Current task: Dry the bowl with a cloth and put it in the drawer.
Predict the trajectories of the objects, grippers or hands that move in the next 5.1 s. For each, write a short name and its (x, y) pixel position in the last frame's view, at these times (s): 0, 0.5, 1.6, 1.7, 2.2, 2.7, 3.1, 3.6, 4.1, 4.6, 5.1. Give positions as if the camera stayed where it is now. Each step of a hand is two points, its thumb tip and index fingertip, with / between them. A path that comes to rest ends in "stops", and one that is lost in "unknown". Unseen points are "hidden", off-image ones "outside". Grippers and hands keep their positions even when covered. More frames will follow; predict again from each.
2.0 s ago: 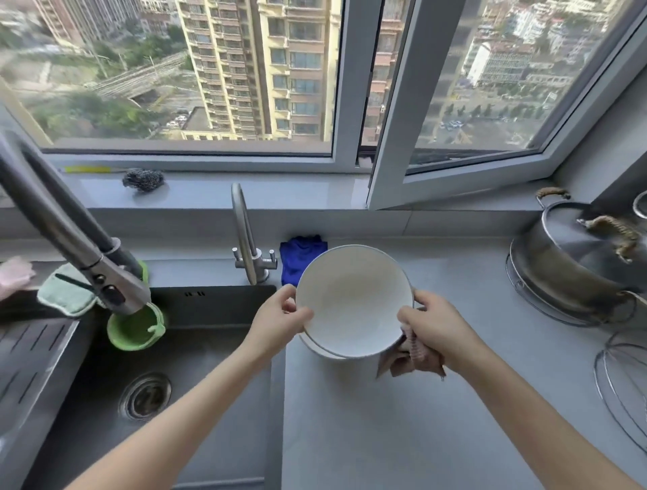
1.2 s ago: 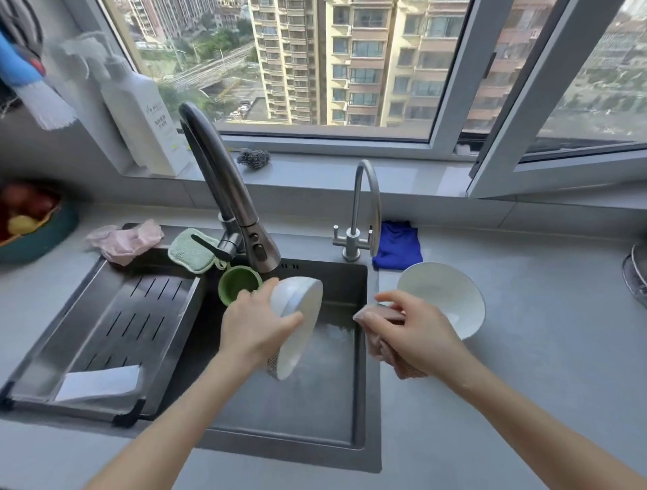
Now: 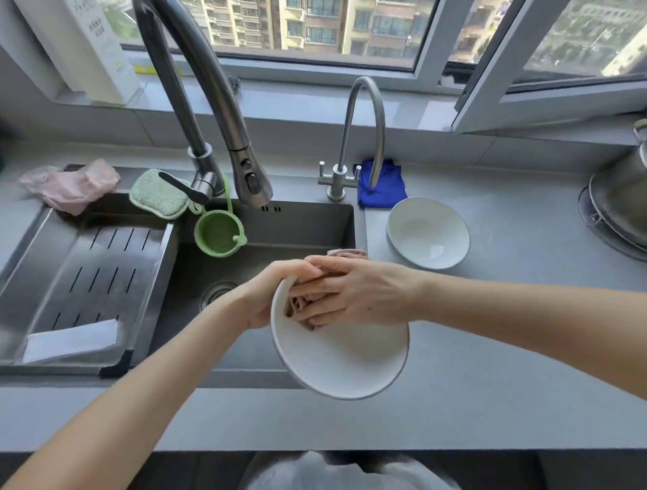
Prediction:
white bowl with striped rim: (341, 338) (369, 272) (542, 267) (521, 256) (495, 237) (513, 213) (555, 272) (518, 220) (510, 209) (534, 245) (539, 195)
dusty pink dishcloth: (315, 293) (348, 310) (536, 212) (526, 187) (470, 174) (532, 229) (527, 224) (516, 157) (532, 222) (490, 170) (496, 279)
left hand: (319, 275)/(348, 270) (334, 252)/(351, 261) (449, 276)/(453, 257) (455, 265)/(457, 242) (450, 241)/(464, 218) (411, 215)/(430, 201) (470, 250)/(461, 242) (466, 215)/(470, 204) (408, 204)/(435, 185) (469, 236)/(473, 229) (451, 188)/(474, 172)
right hand: (334, 301)/(296, 311) (331, 320)/(307, 300) (502, 249)/(486, 196) (496, 210)/(487, 166) (458, 214)/(436, 177) (519, 175)/(484, 163) (492, 200)/(487, 191) (504, 186)/(486, 153) (529, 171)/(482, 165) (471, 167)/(464, 161) (541, 217)/(501, 219)

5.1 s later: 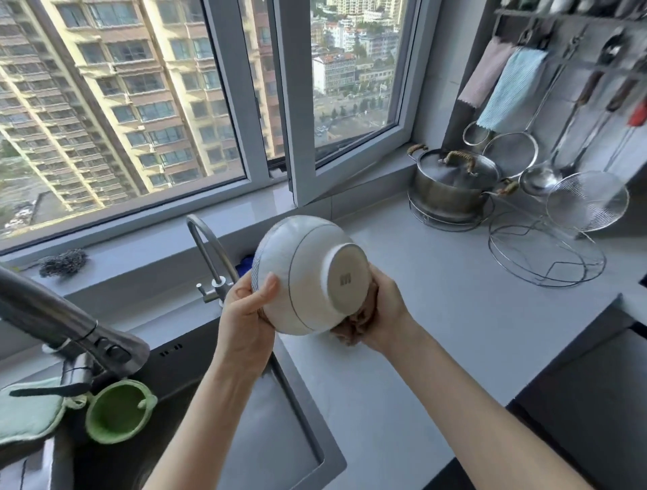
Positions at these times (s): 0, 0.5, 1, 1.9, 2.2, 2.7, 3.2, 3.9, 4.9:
white bowl with striped rim: (309, 275) (450, 331) outside outside outside outside outside outside hidden
dusty pink dishcloth: (358, 318) (498, 359) outside hidden outside outside outside outside (573, 382)
left hand: (280, 278)/(290, 259) (428, 373)/(408, 370) outside outside outside outside outside outside (417, 410)/(413, 411)
right hand: (360, 258)/(334, 275) (496, 337)/(513, 340) outside unknown

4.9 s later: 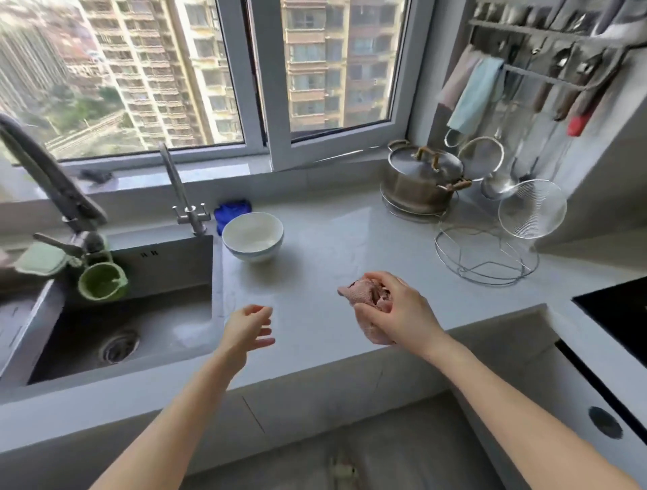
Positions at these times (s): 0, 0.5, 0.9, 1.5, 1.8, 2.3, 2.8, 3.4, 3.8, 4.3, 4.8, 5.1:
white bowl with striped rim: (253, 235) (254, 231) (233, 238) (120, 262) (126, 259) (118, 274) (111, 257) (117, 254) (129, 242) (132, 241) (151, 249) (152, 239)
dusty pink dishcloth: (370, 303) (302, 224) (283, 218) (118, 267) (111, 263) (102, 259) (139, 269) (147, 210) (165, 236) (174, 229) (208, 259) (205, 247)
left hand: (269, 309)/(270, 313) (249, 251)/(248, 254) (218, 270)/(229, 262) (102, 244)/(131, 258) (106, 245)/(132, 257) (120, 253)/(135, 253) (104, 234)/(136, 249) (102, 256)/(119, 257) (132, 280)/(143, 259) (123, 281)/(160, 267) (139, 244)/(141, 239) (180, 256)/(173, 265)
right hand: (356, 304)/(362, 273) (292, 223)/(295, 210) (275, 216)/(279, 205) (117, 288)/(102, 281) (91, 275)/(79, 279) (106, 243)/(97, 241) (135, 287)/(128, 276) (151, 230)/(140, 222) (167, 215)/(162, 207) (142, 223)/(157, 216) (201, 258)/(199, 246) (192, 242)/(196, 233)

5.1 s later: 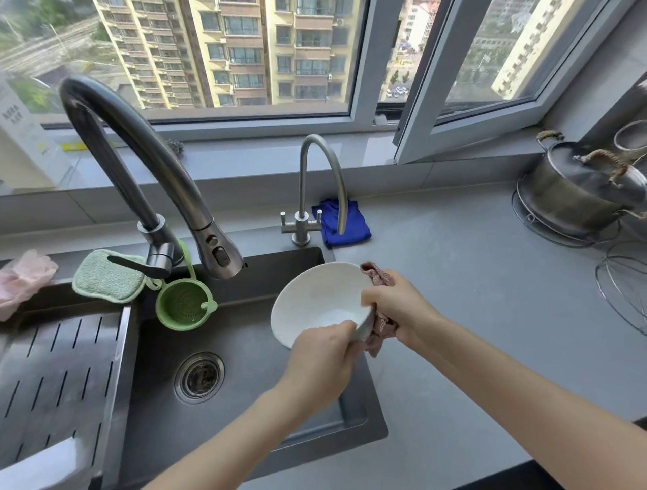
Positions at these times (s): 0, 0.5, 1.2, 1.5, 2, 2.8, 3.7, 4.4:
white bowl with striped rim: (323, 305) (339, 319) (331, 284) (339, 294) (450, 352) outside hidden hidden
dusty pink dishcloth: (380, 308) (353, 284) (355, 273) (337, 301) (511, 357) outside hidden hidden
left hand: (359, 329)/(346, 340) (329, 306)/(336, 304) (290, 268)/(316, 270) (298, 280)/(326, 284) (381, 321)/(388, 295) outside unknown
right hand: (363, 300)/(357, 280) (340, 248)/(319, 250) (349, 257)/(360, 227) (309, 320)/(323, 281) (517, 315)/(478, 304) outside unknown

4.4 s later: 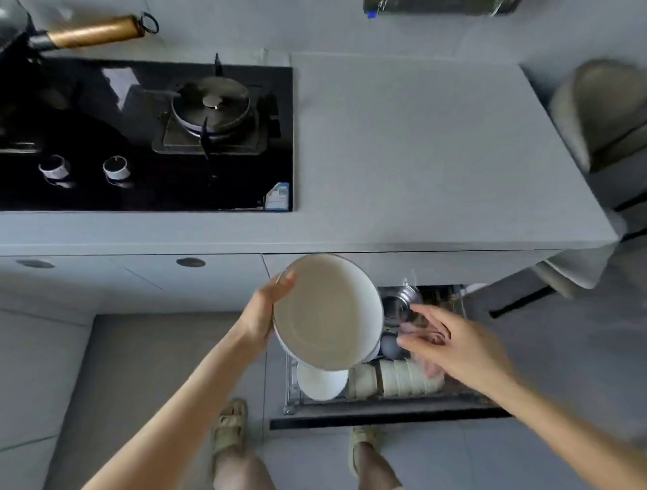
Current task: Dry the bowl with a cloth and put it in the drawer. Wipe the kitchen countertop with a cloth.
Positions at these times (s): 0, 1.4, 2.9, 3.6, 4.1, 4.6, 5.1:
white bowl with striped rim: (328, 311) (323, 370) (306, 281) hidden hidden hidden hidden
dusty pink dishcloth: (425, 346) (350, 372) (277, 243) outside outside hidden hidden
left hand: (300, 276)/(315, 277) (299, 368)/(293, 381) (231, 245)/(230, 256) outside outside unknown
right hand: (393, 339)/(401, 304) (348, 362)/(352, 364) (268, 204)/(256, 220) outside unknown

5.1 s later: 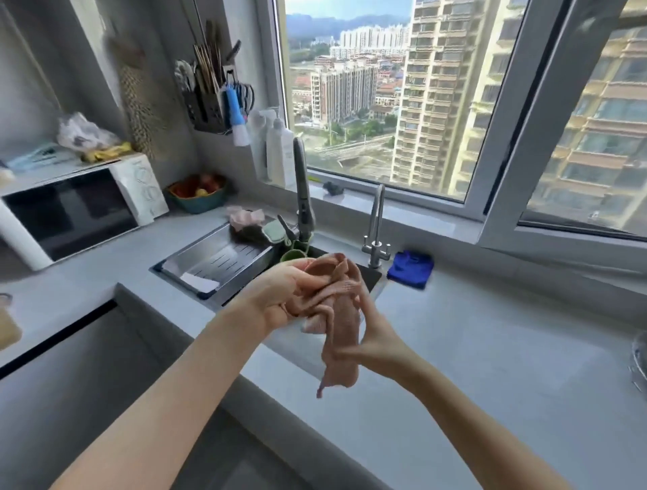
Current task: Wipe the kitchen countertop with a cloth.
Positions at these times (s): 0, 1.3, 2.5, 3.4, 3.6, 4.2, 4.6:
dusty pink dishcloth: (337, 313) (297, 263) (309, 290) (316, 290) (316, 293) (304, 262) (311, 288)
left hand: (328, 282)/(341, 269) (302, 242)/(309, 249) (321, 260)/(323, 277) (324, 278)/(324, 276) (326, 275)/(324, 279) (320, 240)/(327, 244) (334, 276)/(327, 276)
right hand: (324, 355)/(344, 271) (284, 266)/(297, 256) (308, 284)/(307, 290) (310, 292)/(309, 291) (309, 288)/(314, 290) unknown

